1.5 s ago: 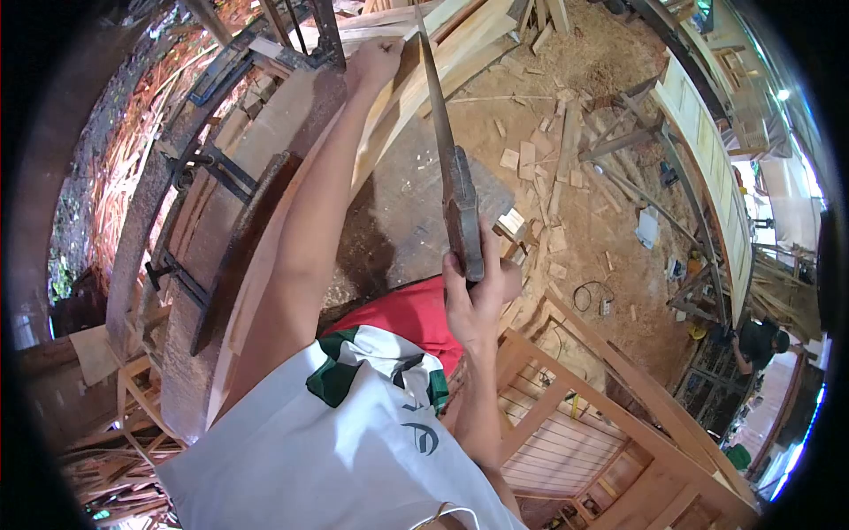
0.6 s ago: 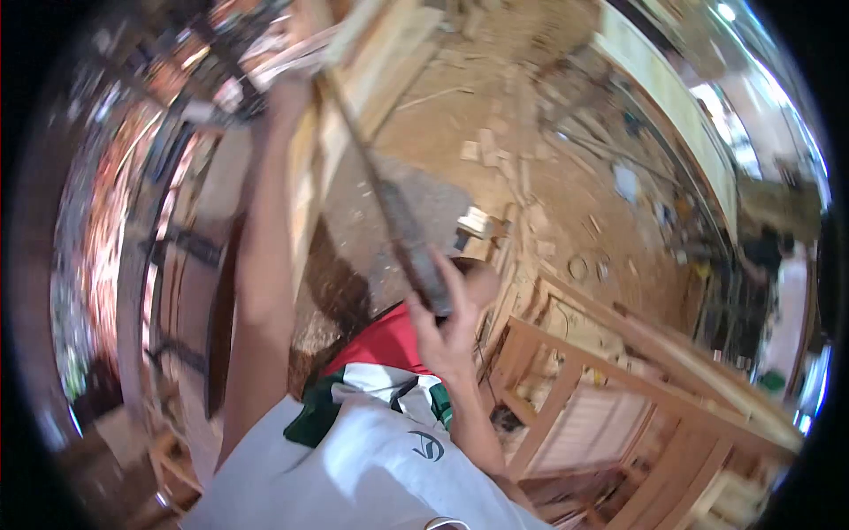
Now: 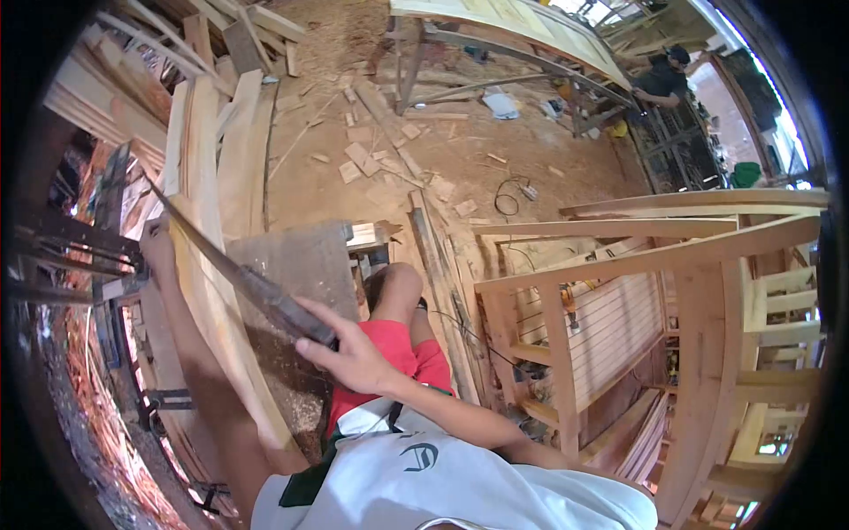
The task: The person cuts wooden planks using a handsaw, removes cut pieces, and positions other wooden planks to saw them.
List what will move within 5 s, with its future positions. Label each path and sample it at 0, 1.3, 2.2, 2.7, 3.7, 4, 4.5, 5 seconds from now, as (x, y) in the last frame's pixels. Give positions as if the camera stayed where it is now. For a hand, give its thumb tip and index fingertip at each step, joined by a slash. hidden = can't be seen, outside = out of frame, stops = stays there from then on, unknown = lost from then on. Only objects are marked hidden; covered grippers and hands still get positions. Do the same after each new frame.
handsaw with dark wooden handle: (236, 274) (244, 301) (216, 296) (220, 295) (197, 253) (236, 288) (246, 283) (176, 254)
left hand: (161, 216)/(159, 220) (164, 216)/(164, 216) (162, 215)/(163, 221) (167, 219)/(166, 216) (202, 268)/(161, 239) (200, 270)/(167, 246) (200, 271)/(167, 246) (195, 279)/(167, 259)
right hand: (299, 344)/(297, 297) (315, 358)/(298, 313) (283, 352)/(268, 307) (291, 353)/(274, 308) (255, 289)/(250, 264) (291, 353)/(282, 306) (309, 355)/(287, 302) (215, 292)/(204, 248)

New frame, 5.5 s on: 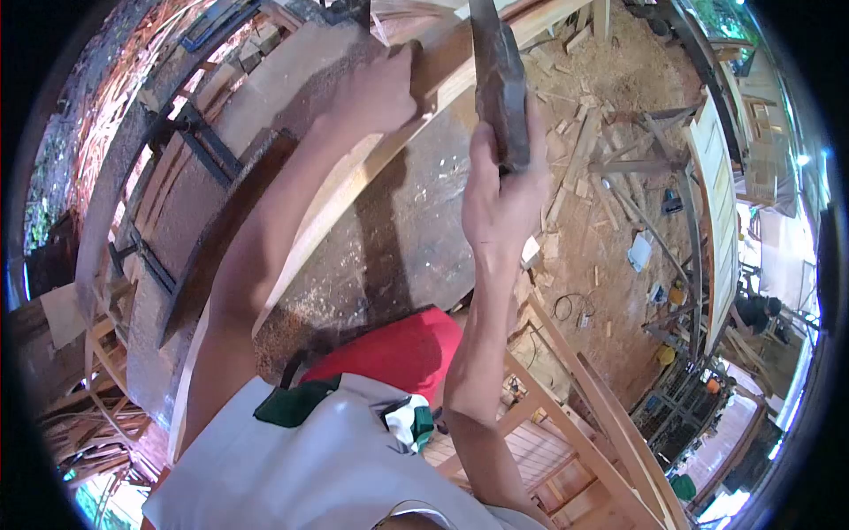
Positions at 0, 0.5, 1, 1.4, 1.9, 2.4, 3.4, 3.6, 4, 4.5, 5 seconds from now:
handsaw with dark wooden handle: (491, 53) (495, 93) (494, 150) (494, 231) (492, 189) (493, 117) (490, 110) (491, 91) (491, 169) (491, 257) (487, 212)
right hand: (482, 148)/(536, 105) (477, 167)/(528, 126) (471, 253)/(523, 208) (472, 370)/(518, 334) (467, 303)/(518, 259) (478, 198)/(522, 156) (473, 205)/(516, 165) (479, 161)/(526, 119) (469, 288)/(517, 250) (468, 397)/(509, 361) (467, 314)/(508, 269)

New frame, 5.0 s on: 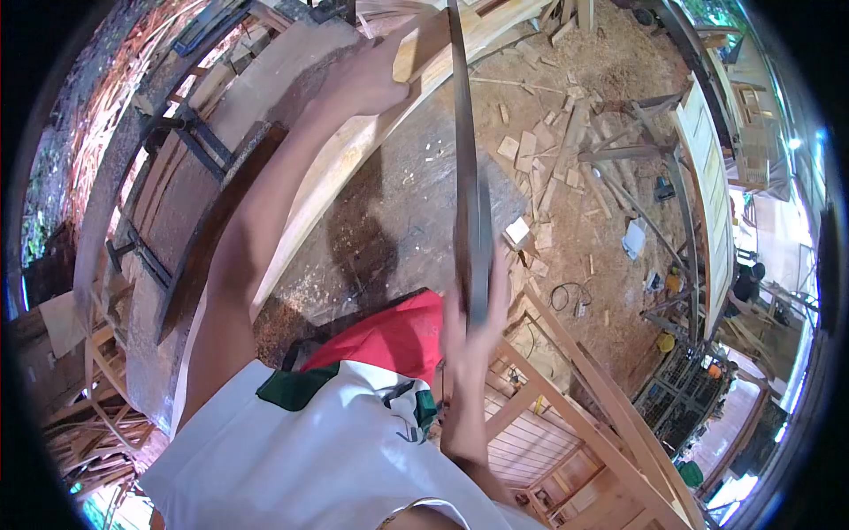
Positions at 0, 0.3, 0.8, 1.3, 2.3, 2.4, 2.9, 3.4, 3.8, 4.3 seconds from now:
handsaw with dark wooden handle: (468, 179) (463, 91) (470, 225) (468, 212) (465, 47) (474, 44) (472, 54) (466, 46) (454, 48) (455, 57)
left hand: (398, 84)/(398, 36) (396, 82)/(388, 36) (398, 87)/(395, 30) (401, 84)/(393, 36) (398, 83)/(394, 34) (401, 81)/(397, 36) (408, 82)/(421, 24) (398, 86)/(414, 25) (395, 88)/(406, 25) (399, 88)/(416, 25)
right hand: (455, 278)/(493, 233) (448, 247)/(483, 208) (452, 364)/(496, 324) (452, 344)/(494, 302) (453, 106)/(491, 76) (465, 97)/(499, 67) (453, 121)/(492, 94) (443, 124)/(489, 95) (427, 128)/(480, 93) (427, 133)/(480, 98)

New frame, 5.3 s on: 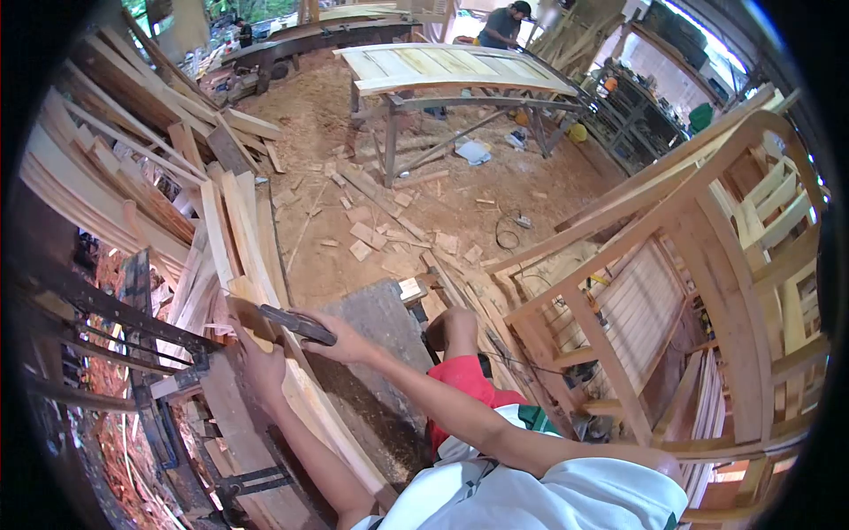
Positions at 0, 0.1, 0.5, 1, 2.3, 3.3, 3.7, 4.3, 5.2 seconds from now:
handsaw with dark wooden handle: (267, 313) (266, 312) (236, 303) (240, 301) (278, 304) (234, 295) (247, 307) stops
left hand: (274, 343)/(231, 318) (270, 347)/(226, 321) (272, 344)/(233, 326) (270, 337)/(231, 325) (267, 337)/(237, 332) (270, 340)/(236, 331) (274, 336)/(245, 337) (271, 338)/(240, 337) (268, 334)/(240, 329)
right hand: (307, 348)/(294, 309) (303, 347)/(290, 309) (283, 343)/(277, 304) (291, 327)/(283, 295) (313, 335)/(301, 304) (263, 330)/(259, 298) (320, 349)/(319, 300) (397, 401)/(387, 366) (735, 301)/(727, 276)

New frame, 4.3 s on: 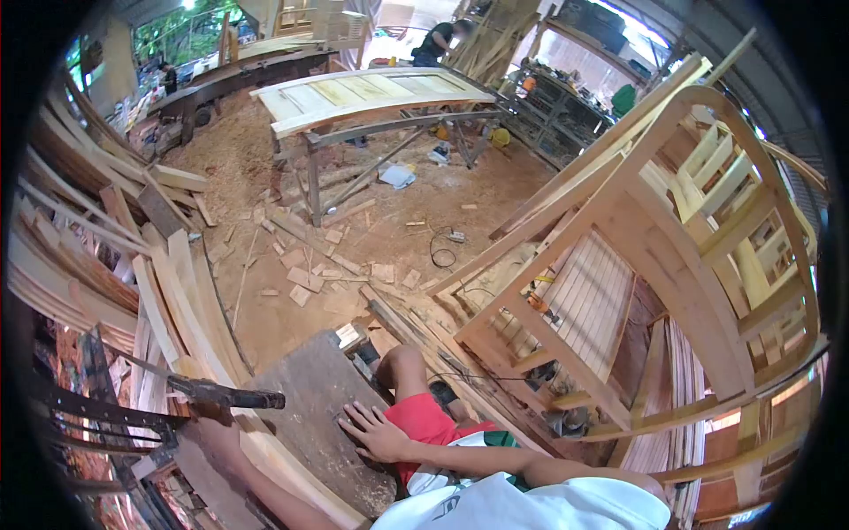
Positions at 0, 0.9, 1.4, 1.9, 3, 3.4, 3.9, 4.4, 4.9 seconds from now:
left hand: (225, 412)/(197, 414) (222, 407)/(195, 407) stops
right hand: (358, 449)/(340, 419) (674, 321)/(663, 296) (444, 404)/(444, 394) (402, 429)/(396, 418) (379, 437)/(376, 430) (378, 438)/(378, 431) (379, 439)/(380, 432) (391, 327)/(394, 325) (471, 275)/(458, 270)

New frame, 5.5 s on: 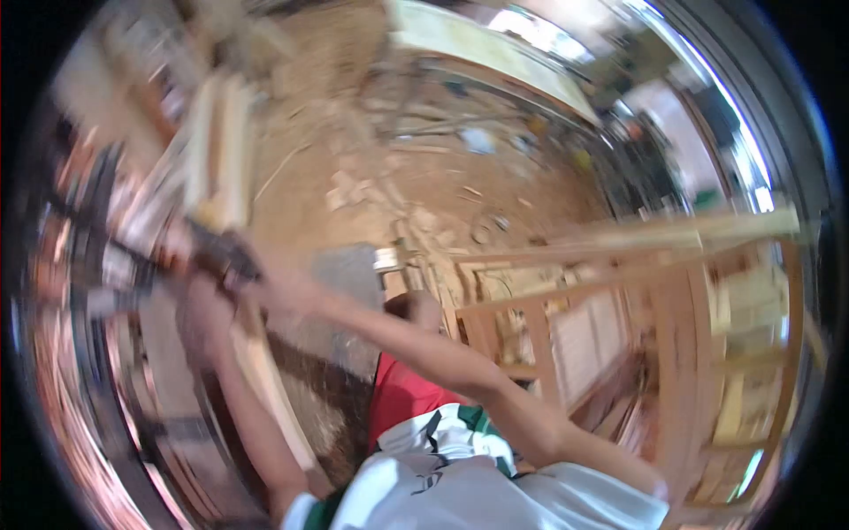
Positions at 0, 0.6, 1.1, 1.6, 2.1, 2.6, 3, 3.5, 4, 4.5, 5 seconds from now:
handsaw with dark wooden handle: (208, 242) (350, 314) (321, 303) (180, 207) (314, 297) (194, 216) (195, 227) (192, 225) (196, 227) (290, 295) (222, 233)
left hand: (220, 272)/(213, 267) (229, 276)/(194, 261) (217, 274)/(185, 257) (226, 272)/(189, 252) (224, 277)/(190, 251) (225, 277)/(191, 260) (219, 265)/(192, 252) (223, 273)/(198, 252) (222, 276)/(192, 255) (225, 272)/(197, 246) (221, 281)/(188, 260)
right hand: (232, 283)/(235, 233) (444, 383)/(435, 348) (381, 360)/(371, 321) (197, 240)/(199, 210) (373, 354)/(362, 312) (216, 256)/(216, 223) (224, 268)/(230, 225) (233, 270)/(233, 231) (236, 273)/(236, 231) (358, 352)/(350, 301) (263, 281)/(256, 241)

